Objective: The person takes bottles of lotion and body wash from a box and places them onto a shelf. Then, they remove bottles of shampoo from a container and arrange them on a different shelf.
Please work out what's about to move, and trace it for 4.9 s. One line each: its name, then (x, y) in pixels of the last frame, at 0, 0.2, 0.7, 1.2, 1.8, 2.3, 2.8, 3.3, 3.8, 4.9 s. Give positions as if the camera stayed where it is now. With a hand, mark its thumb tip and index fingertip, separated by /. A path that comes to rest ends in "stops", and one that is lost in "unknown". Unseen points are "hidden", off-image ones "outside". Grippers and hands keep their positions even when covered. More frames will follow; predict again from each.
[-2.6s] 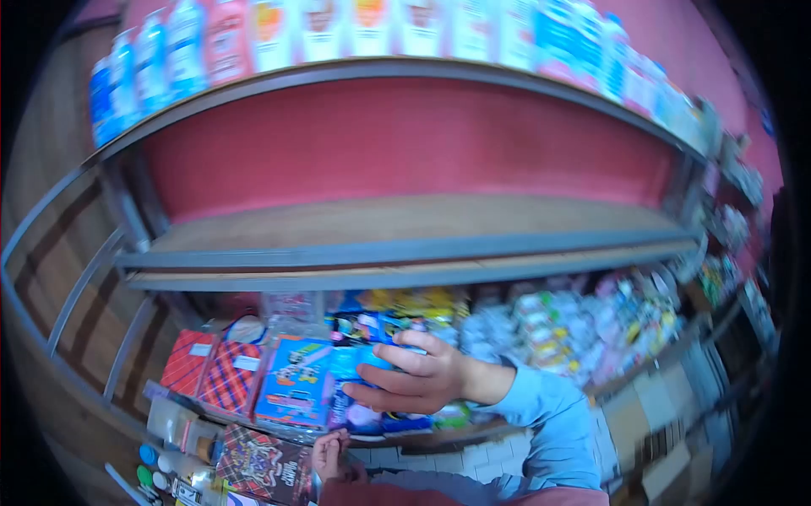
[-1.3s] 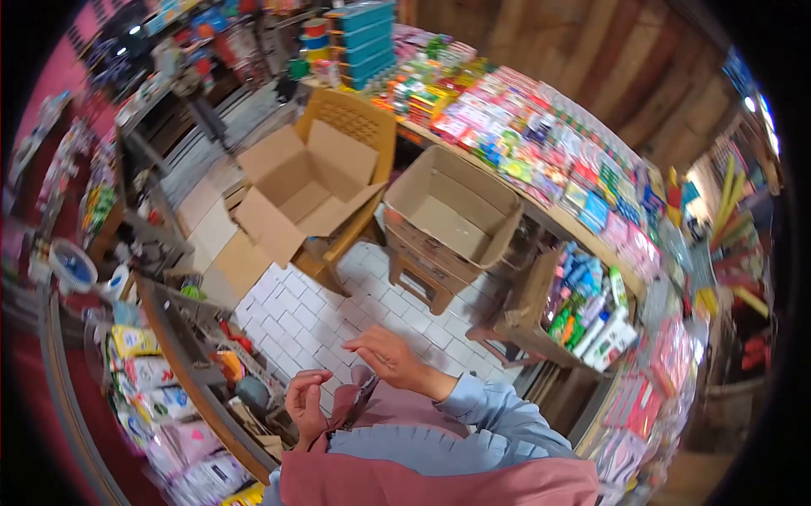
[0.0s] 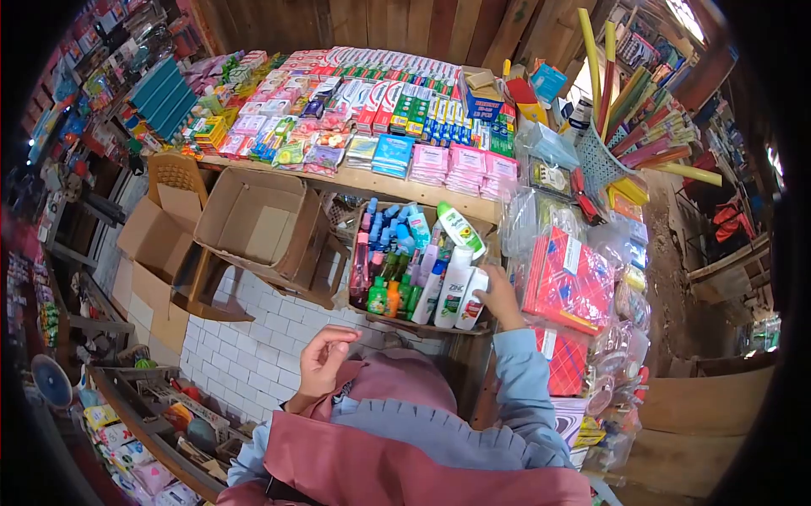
white Zinc shampoo bottle with red label: (473, 300) (497, 291) (419, 301) (297, 327) (143, 385) (88, 401) (55, 364) hidden hidden hidden
white Zinc shampoo bottle with green label: (454, 288) (454, 288) (451, 291) (452, 302) (225, 349) (146, 370) (93, 355) (80, 388) (72, 414) hidden
left hand: (343, 345)/(350, 338) (402, 332)/(400, 307) (409, 337)/(410, 312) (337, 342)/(332, 319) (192, 389)/(203, 367) (128, 410)/(131, 393) (87, 371)/(88, 366) (68, 383)/(67, 381) (56, 402)/(53, 405) unknown
right hand: (476, 293)/(483, 268) (485, 304)/(492, 278) (451, 283)/(457, 255) (442, 296)/(444, 274) (176, 344)/(167, 327) (120, 381)/(115, 374) (74, 359)/(71, 359) (57, 382)/(54, 385) unknown

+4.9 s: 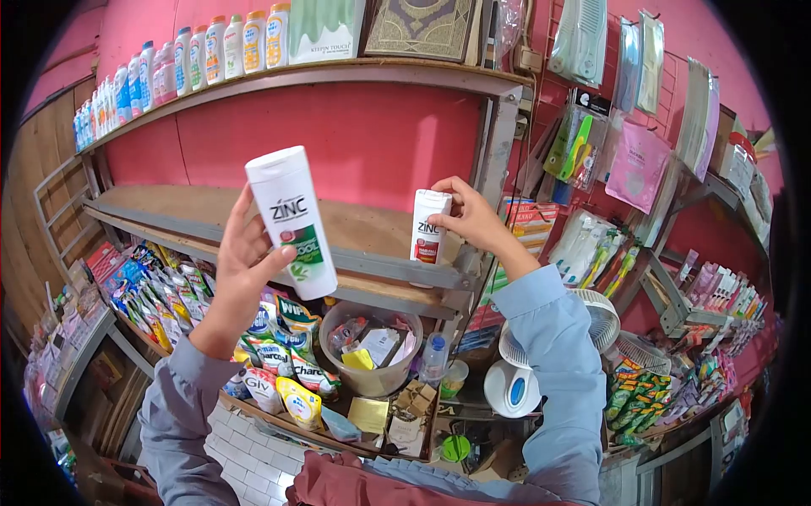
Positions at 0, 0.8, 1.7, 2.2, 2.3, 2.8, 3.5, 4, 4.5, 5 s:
white Zinc shampoo bottle with green label: (293, 224) (370, 182) (394, 212) (400, 226) stops
left hand: (291, 252)/(253, 184) (370, 191)/(346, 145) (392, 216)/(396, 182) (398, 232)/(408, 199) (402, 232)/(411, 202) (407, 239)/(419, 220) (410, 242)/(422, 220) (409, 236)/(420, 216) (403, 207)/(412, 188) (355, 173)/(354, 146)
right hand: (431, 219)/(435, 196) (436, 213)/(441, 189) (437, 208)/(434, 175) (438, 215)/(431, 185) (439, 215)/(431, 186) (440, 217)/(432, 188) (443, 220)/(434, 189) (443, 222)/(435, 183) (450, 219)/(444, 185) (483, 220)/(487, 181)

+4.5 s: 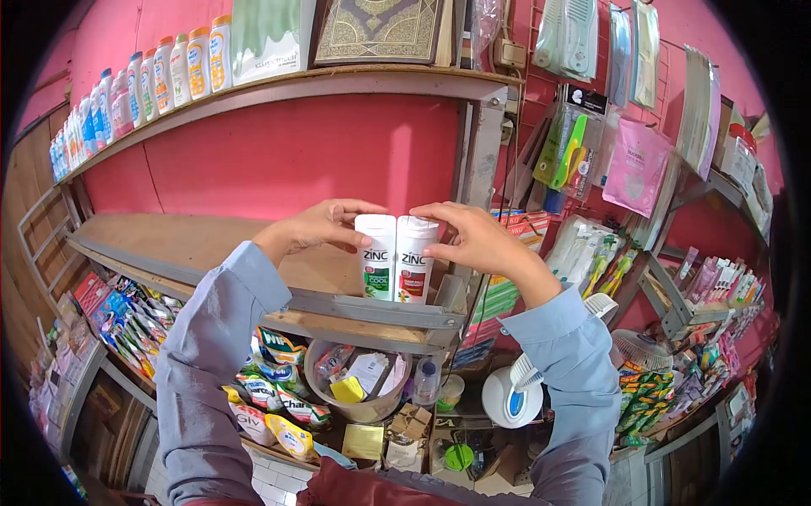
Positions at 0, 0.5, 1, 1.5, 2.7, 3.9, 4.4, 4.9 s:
left hand: (373, 244)/(384, 216) (311, 212)/(308, 179) (256, 440)/(261, 438) (123, 485)/(124, 482) (64, 437)/(64, 435) unknown
right hand: (429, 254)/(419, 212) (466, 260)/(470, 213) (345, 418)/(342, 410) (133, 462)/(130, 459) (60, 424)/(60, 426) unknown

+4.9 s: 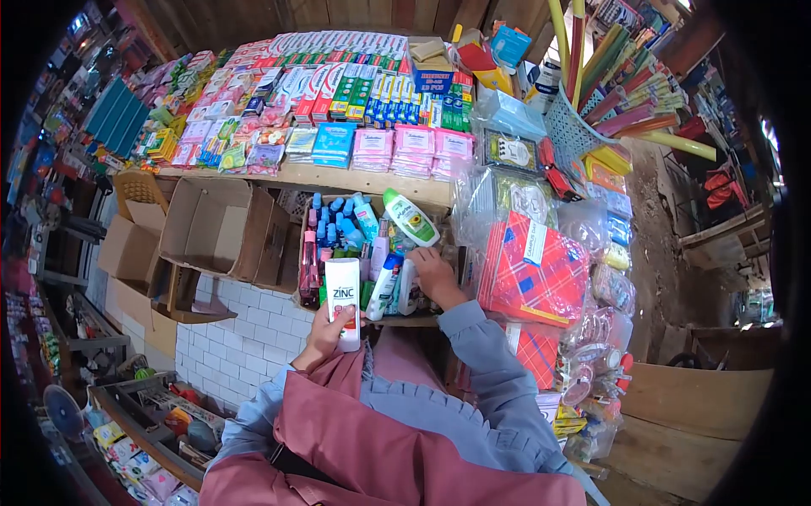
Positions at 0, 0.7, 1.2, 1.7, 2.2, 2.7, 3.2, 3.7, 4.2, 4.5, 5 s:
white Zinc shampoo bottle with red label: (343, 302) (266, 330) (145, 395) (117, 410) (93, 410) (79, 423) (64, 433) stops
white Zinc shampoo bottle with black label: (409, 286) (327, 311) (178, 387) (130, 398) (97, 395) (84, 403) hidden hidden hidden hidden hidden
left hand: (349, 308)/(353, 301) (264, 327)/(290, 321) (151, 392)/(166, 379) (126, 411)/(130, 398) (104, 412)/(104, 401) (90, 426)/(88, 415) (76, 436)/(79, 435) (75, 429)/(82, 432) stops
right hand: (416, 278)/(411, 257) (321, 291)/(320, 263) (150, 373)/(145, 359) (109, 391)/(105, 385) (82, 396)/(82, 395) (73, 404)/(72, 402) unknown

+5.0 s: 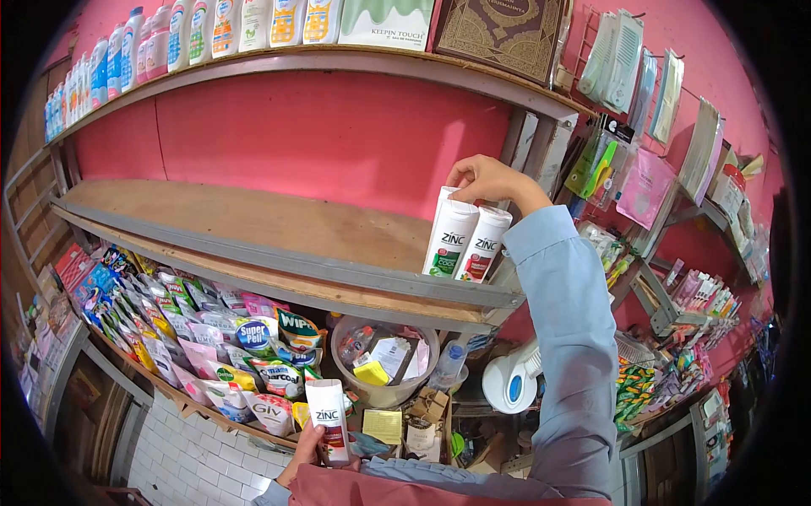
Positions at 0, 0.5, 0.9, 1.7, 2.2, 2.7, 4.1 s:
white Zinc shampoo bottle with red label: (328, 421) (330, 417) (333, 414) (471, 231) (516, 176) (489, 200) hidden
white Zinc shampoo bottle with black label: (440, 220) (437, 222) (437, 222) (447, 207) (453, 197) stops
left hand: (320, 425)/(334, 412) (324, 422)/(337, 410) (322, 420)/(334, 408) (458, 244)/(454, 193) (467, 255)/(426, 181) stops
right hand: (454, 199)/(452, 188) (451, 198)/(451, 192) (452, 198)/(453, 191) (503, 207)/(480, 151) (525, 161)/(522, 132) (496, 204)/(492, 186) (454, 200)/(458, 170)

